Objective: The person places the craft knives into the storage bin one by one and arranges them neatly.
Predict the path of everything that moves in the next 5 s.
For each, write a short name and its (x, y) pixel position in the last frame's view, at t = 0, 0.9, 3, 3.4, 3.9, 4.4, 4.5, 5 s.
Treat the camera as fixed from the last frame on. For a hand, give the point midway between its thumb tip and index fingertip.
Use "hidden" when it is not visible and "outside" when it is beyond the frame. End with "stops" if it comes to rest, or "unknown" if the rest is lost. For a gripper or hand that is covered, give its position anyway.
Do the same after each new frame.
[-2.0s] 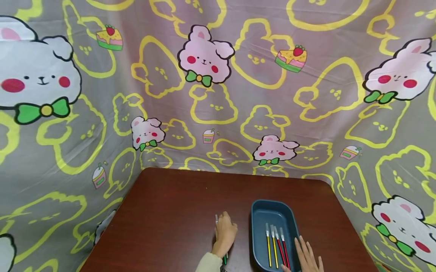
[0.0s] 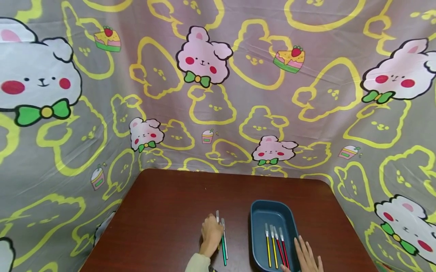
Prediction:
yellow craft knife: (219, 230) (243, 229) hidden hidden (269, 247) stops
left hand: (218, 224) (243, 226) unknown

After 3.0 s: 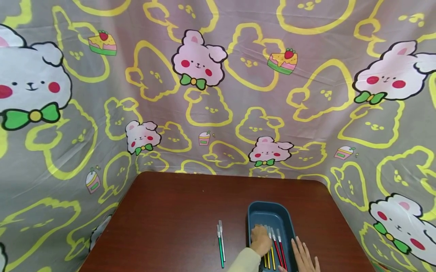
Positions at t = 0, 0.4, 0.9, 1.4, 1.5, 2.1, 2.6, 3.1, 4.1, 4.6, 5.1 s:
green craft knife: (220, 246) (220, 246) (220, 246) (220, 246) (220, 246) (220, 246) (220, 246) (221, 247) (218, 247) (217, 240) (235, 235)

